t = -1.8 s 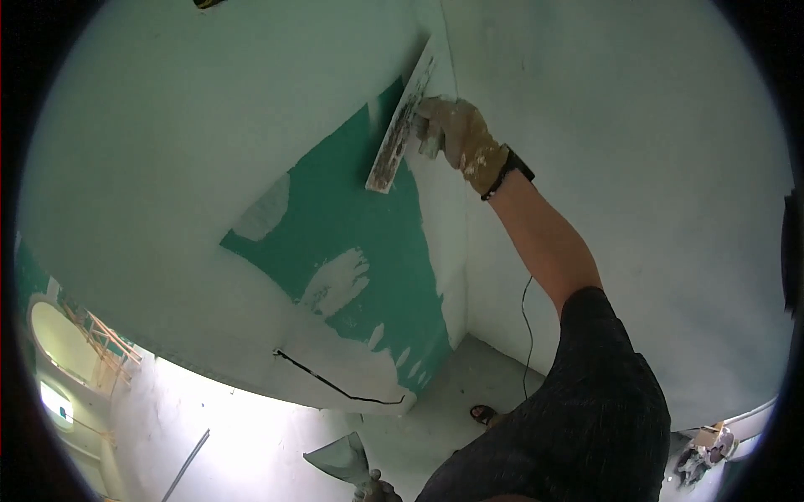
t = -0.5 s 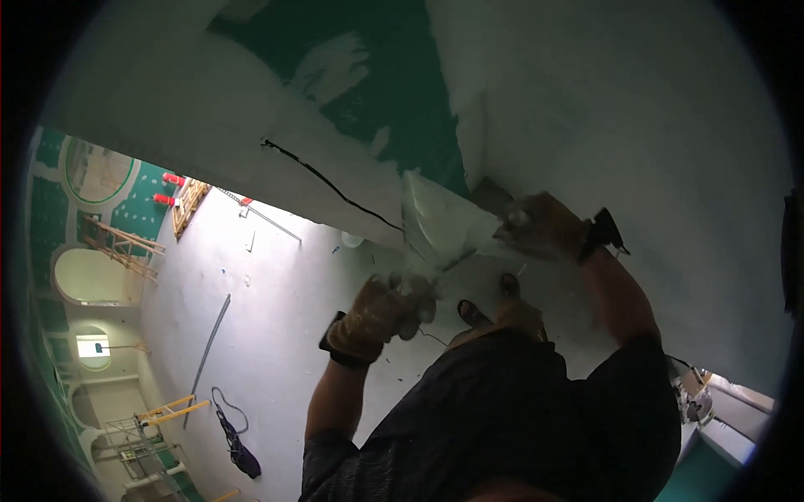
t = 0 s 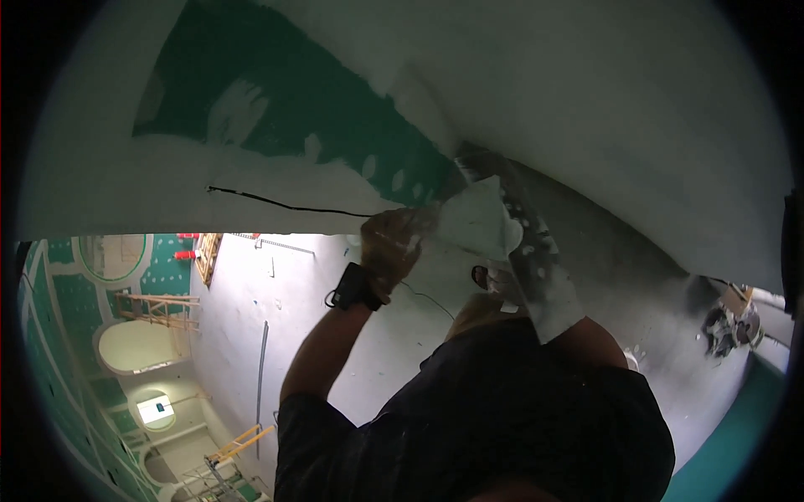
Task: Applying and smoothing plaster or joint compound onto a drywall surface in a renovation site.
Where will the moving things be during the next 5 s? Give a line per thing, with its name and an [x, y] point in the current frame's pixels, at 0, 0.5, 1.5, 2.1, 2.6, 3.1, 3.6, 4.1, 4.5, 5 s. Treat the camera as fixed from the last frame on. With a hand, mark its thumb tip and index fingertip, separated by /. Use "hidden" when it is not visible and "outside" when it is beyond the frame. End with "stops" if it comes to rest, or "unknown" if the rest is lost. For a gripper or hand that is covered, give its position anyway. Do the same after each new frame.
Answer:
rectangular steel plastering trowel: [530, 251] [639, 413] [563, 451] [547, 402] [538, 369] [540, 384] [541, 396] [377, 374] [352, 284] [361, 254]
wide putty knife: [471, 222] [395, 281] [441, 336] [414, 320] [428, 327] [431, 327] [461, 338] [361, 349] [297, 313] [278, 255]
left hand: [418, 237]/[424, 210] [382, 295]/[385, 298] [417, 347]/[413, 344] [396, 339]/[389, 339] [406, 345]/[400, 346] [412, 350]/[408, 347] [430, 353]/[436, 354] [336, 371]/[348, 370] [278, 328]/[301, 330] [290, 257]/[277, 238]
right hand: [503, 229]/[495, 205] [636, 401]/[633, 393] [564, 453]/[569, 447] [559, 391]/[562, 390] [543, 377]/[541, 376] [551, 391]/[553, 388] [537, 410]/[544, 383] [397, 389]/[363, 353] [368, 285]/[374, 257] [370, 240]/[359, 228]

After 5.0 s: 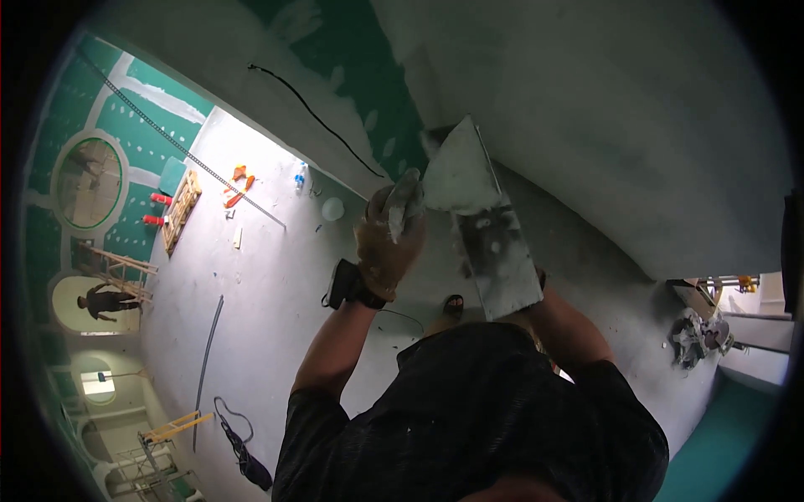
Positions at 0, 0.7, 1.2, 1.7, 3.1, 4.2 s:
rectangular steel plastering trowel: [484, 220] [513, 220] [523, 158] [490, 197] [501, 198] [452, 179]
wide putty knife: [403, 203] [400, 178] [491, 269] [480, 243] [381, 202] [407, 165]
left hand: [417, 209]/[411, 184] [411, 225]/[410, 217] [469, 312]/[466, 310] [469, 286]/[476, 290] [373, 224]/[373, 215] [405, 180]/[400, 183]
right hand: [504, 206]/[480, 197] [521, 212]/[497, 220] [527, 159]/[500, 156] [524, 207]/[504, 188] [495, 197]/[480, 194] [452, 176]/[445, 174]

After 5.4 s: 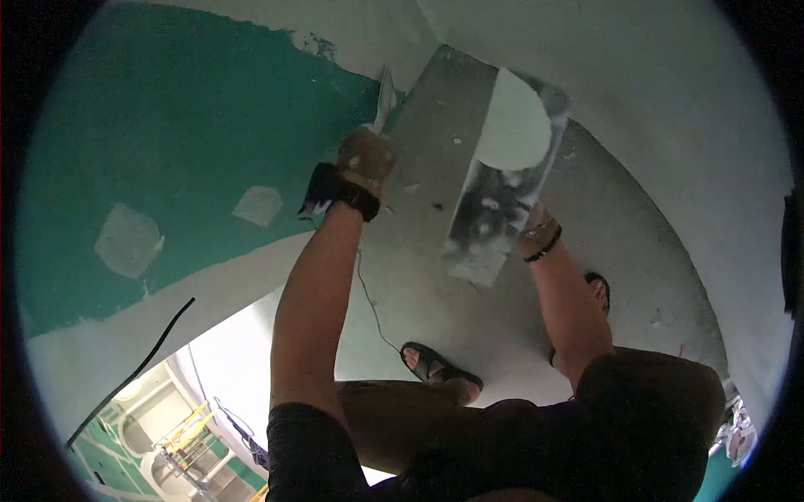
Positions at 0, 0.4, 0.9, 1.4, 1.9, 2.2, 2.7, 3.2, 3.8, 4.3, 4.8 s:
rectangular steel plastering trowel: [506, 176] [433, 118] [411, 98] [416, 90] [386, 80] [366, 57] [271, 45] [360, 112] [408, 212] [450, 154] [379, 11]
wide putty knife: [384, 103] [294, 267] [309, 273] [309, 274] [312, 272] [306, 270] [300, 276] [264, 279] [264, 188] [284, 234] [262, 245]
left hand: [365, 180]/[361, 171] [304, 323]/[300, 316] [309, 328]/[307, 324] [307, 337]/[304, 332] [310, 333]/[307, 323] [308, 337]/[305, 327] [309, 347]/[306, 328] [290, 347]/[315, 341] [300, 290]/[290, 269] [275, 296]/[260, 276] [284, 306]/[270, 292]
right hand: [480, 181]/[463, 172] [436, 118]/[423, 110] [426, 105]/[421, 98] [414, 102]/[412, 103] [402, 78]/[400, 83] [378, 61]/[377, 70] [314, 22]/[302, 15] [399, 30]/[340, 40] [410, 226]/[394, 225] [442, 158]/[421, 162] [391, 22]/[401, 20]

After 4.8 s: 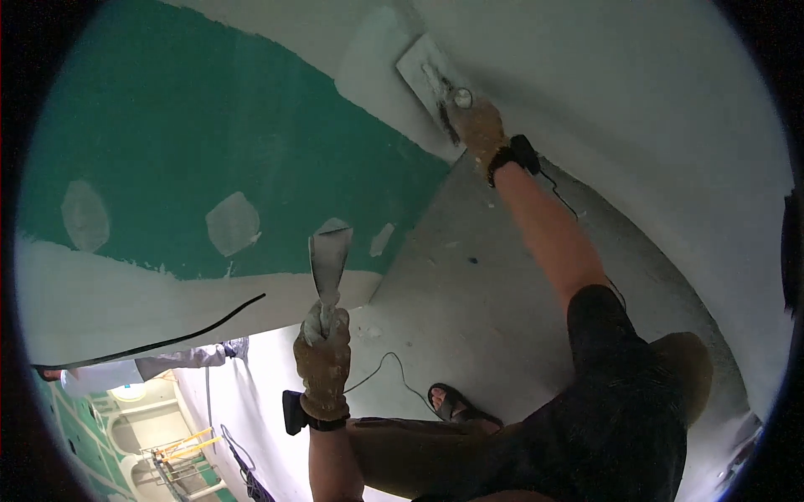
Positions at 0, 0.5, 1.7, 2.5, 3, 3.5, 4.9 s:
rectangular steel plastering trowel: [435, 90] [437, 158] [405, 94] [201, 45] [333, 285] [510, 256] [462, 137]
wide putty knife: [329, 264] [313, 262] [445, 296] [448, 284] [401, 269] [396, 291] [370, 216]
left hand: [340, 316]/[327, 304] [334, 311]/[326, 299] [393, 310]/[404, 308] [404, 292]/[421, 290] [400, 312]/[416, 305] [379, 337]/[404, 338] [371, 261]/[363, 244]
right hand: [444, 101]/[450, 99] [439, 177]/[439, 162] [404, 108]/[402, 119] outside [192, 178]/[184, 162] [519, 248]/[513, 230] [458, 84]/[426, 100]

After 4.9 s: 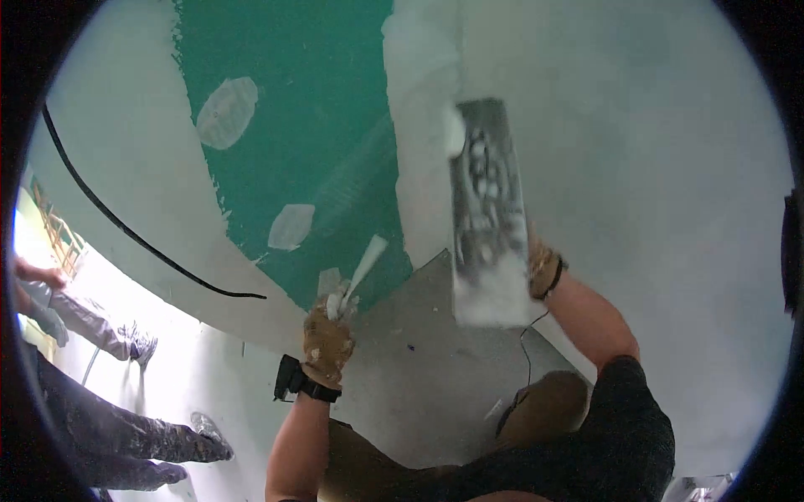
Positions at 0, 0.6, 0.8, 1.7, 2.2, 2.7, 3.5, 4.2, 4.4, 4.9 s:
rectangular steel plastering trowel: [487, 211] [452, 54] [451, 100] [455, 224] [414, 102] [341, 115] [430, 87] [423, 191] [396, 61] [391, 18]
wide putty knife: [366, 266] [365, 271] [367, 268] [374, 273] [374, 277] [375, 281] [392, 272] [378, 287] [379, 286] [380, 277]
left hand: [354, 310]/[348, 292] [355, 320]/[352, 305] [360, 319]/[355, 303] [367, 320]/[362, 313] [371, 325]/[366, 312] [366, 324]/[366, 309] [387, 319]/[382, 308] [376, 331]/[368, 318] [378, 329]/[372, 317] [376, 324]/[372, 313]
right hand: [498, 171]/[472, 175] [468, 61]/[470, 43] [470, 95]/[468, 84] [459, 241]/[467, 232] [423, 111]/[430, 113] [368, 126]/[382, 114] [428, 65]/[426, 53] [433, 195]/[440, 186] [407, 67]/[415, 71] [393, 8]/[399, 15]

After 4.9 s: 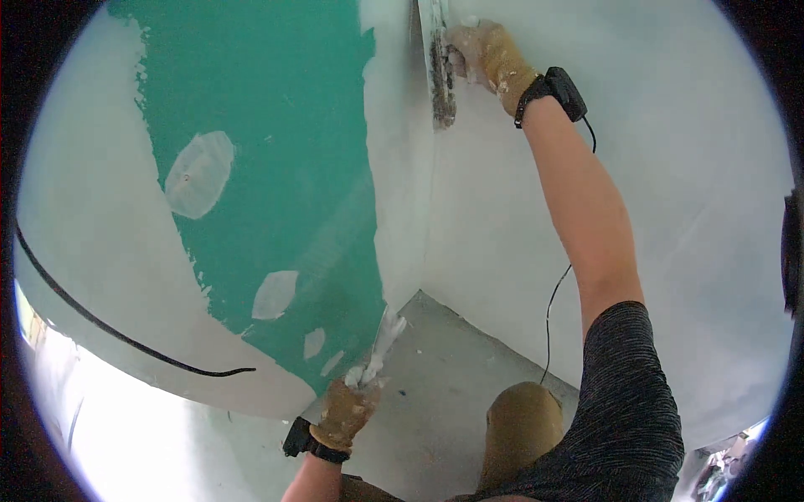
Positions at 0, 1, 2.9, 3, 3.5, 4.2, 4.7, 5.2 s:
rectangular steel plastering trowel: [438, 53] [414, 284] [435, 286] [438, 281] [433, 274] [429, 245] [468, 217] [561, 414]
wide putty knife: [384, 339] [363, 314] [401, 448] [399, 448] outside outside [386, 492] [454, 462]
left hand: [378, 388]/[373, 376] [377, 370]/[372, 363] [403, 477]/[401, 472] [401, 480]/[399, 475] outside outside outside [436, 500]/[440, 492]
right hand: [443, 42]/[446, 52] [419, 290]/[419, 283] [444, 287]/[446, 287] [445, 286]/[448, 286] [442, 278]/[443, 281] [448, 243]/[439, 248] [500, 185]/[471, 168] [570, 416]/[558, 405]

